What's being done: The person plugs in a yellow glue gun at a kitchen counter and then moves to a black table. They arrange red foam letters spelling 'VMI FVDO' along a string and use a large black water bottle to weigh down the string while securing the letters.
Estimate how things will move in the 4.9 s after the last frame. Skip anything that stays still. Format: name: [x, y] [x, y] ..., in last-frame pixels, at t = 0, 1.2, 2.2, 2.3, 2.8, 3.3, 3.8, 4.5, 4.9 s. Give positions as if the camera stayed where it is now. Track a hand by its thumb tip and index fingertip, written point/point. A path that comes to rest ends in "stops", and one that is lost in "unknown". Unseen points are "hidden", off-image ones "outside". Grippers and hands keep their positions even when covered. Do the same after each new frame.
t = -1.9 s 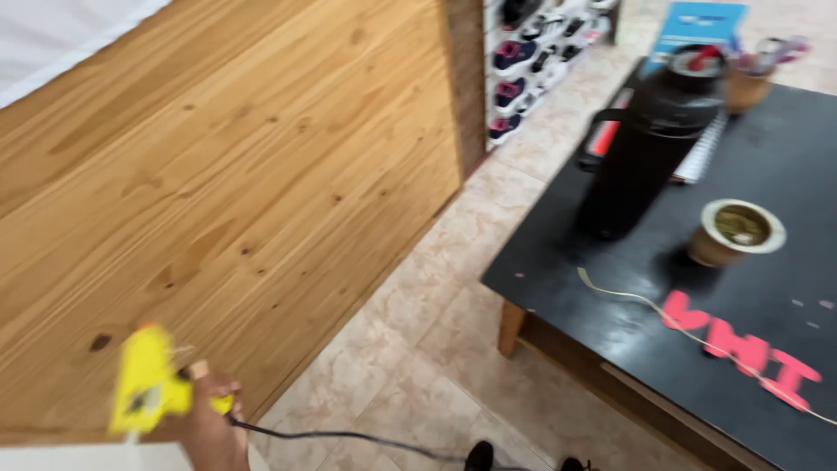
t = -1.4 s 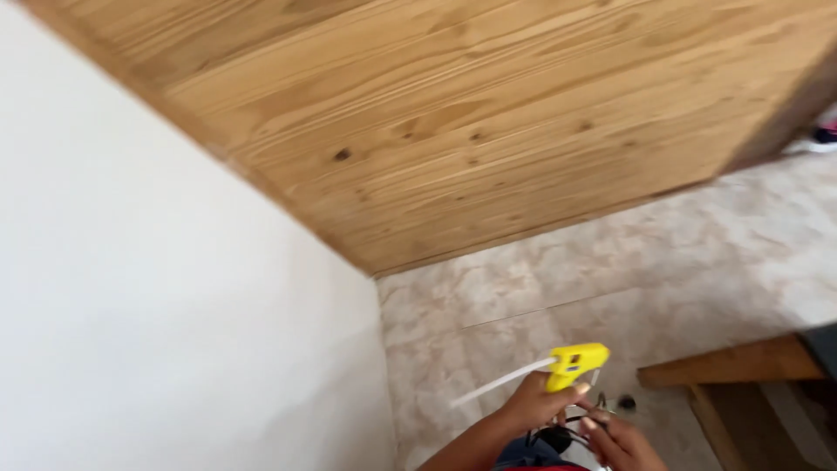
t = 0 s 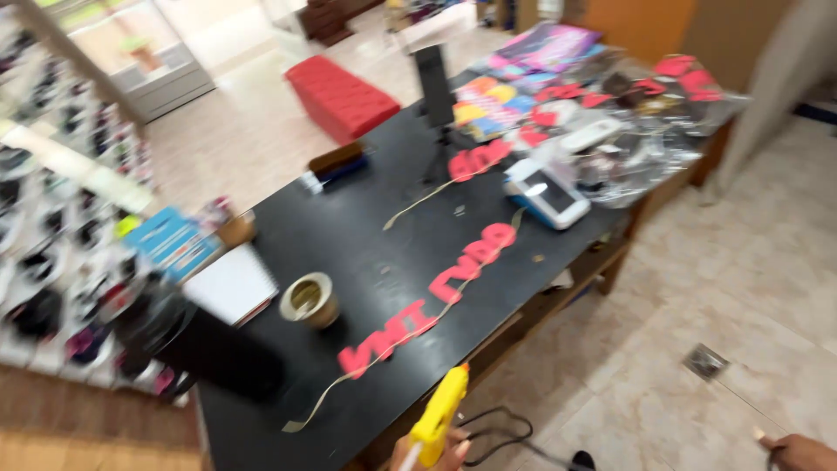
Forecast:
yellow glue gun with black cord: [441, 412] outside outside outside outside outside outside outside outside
left hand: [467, 443]/[456, 446] outside outside outside outside outside outside outside outside
right hand: [752, 448]/[737, 433] outside outside outside outside outside outside outside outside

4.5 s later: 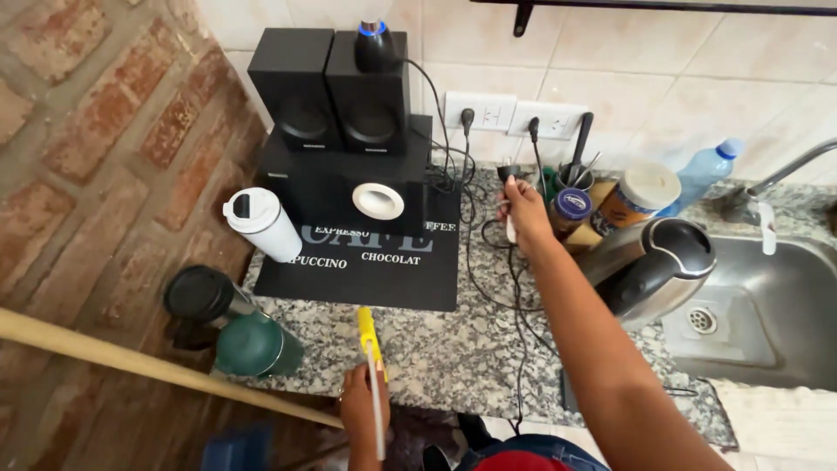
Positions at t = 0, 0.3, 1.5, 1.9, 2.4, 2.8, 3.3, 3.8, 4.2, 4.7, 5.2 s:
yellow glue gun with black cord: [369, 339] [370, 334] [370, 331] [372, 329] [379, 325] [378, 330] [386, 330] [381, 333] [393, 337] stops
left hand: [381, 367]/[373, 367] [382, 365]/[373, 359] [383, 360]/[375, 358] [383, 364]/[376, 356] [385, 363]/[380, 355] [383, 364]/[376, 352] [398, 358]/[390, 357] [391, 367]/[383, 355] [409, 367]/[388, 365] [404, 390]/[387, 384] [425, 372]/[389, 357]
right hand: [509, 177]/[508, 190] [496, 179]/[506, 178] [496, 127]/[485, 147] [494, 122]/[480, 141] [500, 110]/[488, 137] [497, 106]/[489, 132] [485, 150]/[499, 131] [452, 358]/[448, 350] [469, 376]/[467, 365] [518, 459]/[534, 465] [464, 388]/[470, 383]

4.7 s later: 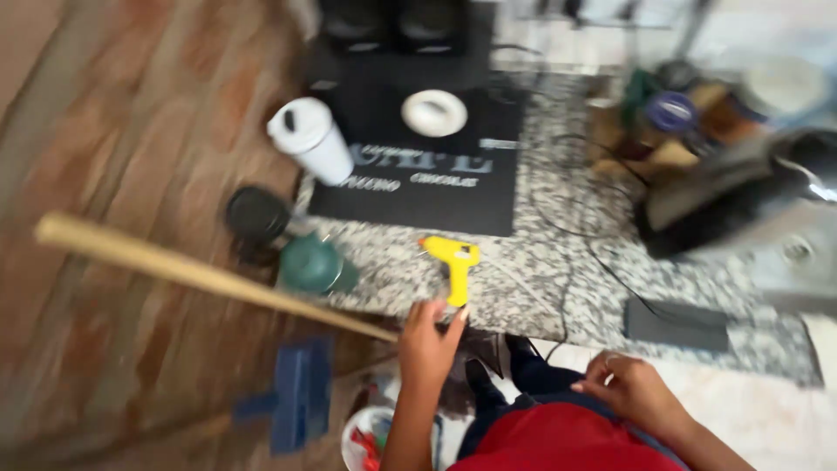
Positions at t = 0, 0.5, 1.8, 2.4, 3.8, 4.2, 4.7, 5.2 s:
yellow glue gun with black cord: [454, 259] [455, 262] [450, 275] [450, 262] [444, 271] [439, 273] stops
left hand: [463, 317]/[446, 310] [482, 300]/[446, 284] [473, 298]/[456, 303] [463, 311]/[443, 288] [422, 299]/[410, 286] [422, 300]/[413, 288] [467, 337]/[464, 333] [496, 334]/[503, 344]
right hand: [576, 387]/[593, 394] [525, 318]/[531, 313] [474, 328]/[486, 318] [461, 289]/[470, 277] [449, 314]/[465, 295] [457, 300]/[467, 286] [454, 309]/[465, 290] [454, 308]/[457, 283]

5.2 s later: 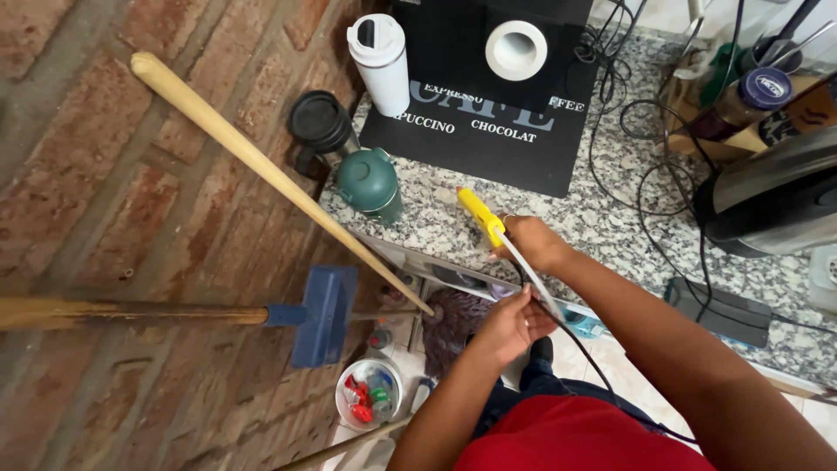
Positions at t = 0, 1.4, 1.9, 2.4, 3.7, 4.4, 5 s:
yellow glue gun with black cord: [483, 217] [498, 204] [504, 225] [509, 225] [495, 227] stops
left hand: [531, 288]/[538, 299] [469, 267]/[470, 262] [466, 245]/[461, 230] [472, 243]/[465, 226] [492, 247]/[485, 234] [488, 233]/[493, 238] [478, 238]/[489, 256]
right hand: [494, 255]/[500, 233] [492, 241]/[496, 236] [500, 259]/[497, 258] [502, 256]/[499, 262] [503, 253]/[496, 252] stops

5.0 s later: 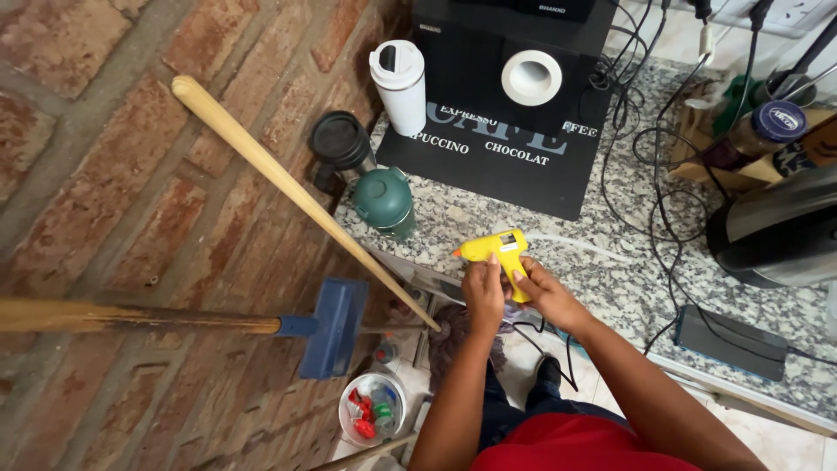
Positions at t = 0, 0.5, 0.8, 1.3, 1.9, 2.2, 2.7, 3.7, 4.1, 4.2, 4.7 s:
yellow glue gun with black cord: [501, 251] [502, 254] [539, 225] [517, 246] [508, 259] [515, 259] [530, 248] [533, 240] [509, 240] [508, 237] [519, 241]
left hand: [489, 256]/[498, 275] [490, 261]/[497, 282] [507, 271]/[500, 270] [508, 250]/[508, 268] [512, 274]/[509, 266] [503, 279]/[503, 285] [483, 272]/[499, 277] [467, 293]/[475, 295] [462, 299]/[469, 301] [459, 302]/[466, 304] [442, 327]/[429, 302]
right hand: [513, 275]/[503, 268] [516, 274]/[504, 275] [548, 249]/[538, 249] [529, 275]/[521, 268] [526, 284]/[512, 278] [538, 283]/[525, 280] [543, 278]/[541, 276] [521, 283]/[539, 274] [526, 250]/[525, 244] [525, 248]/[533, 241] [595, 281]/[596, 280]

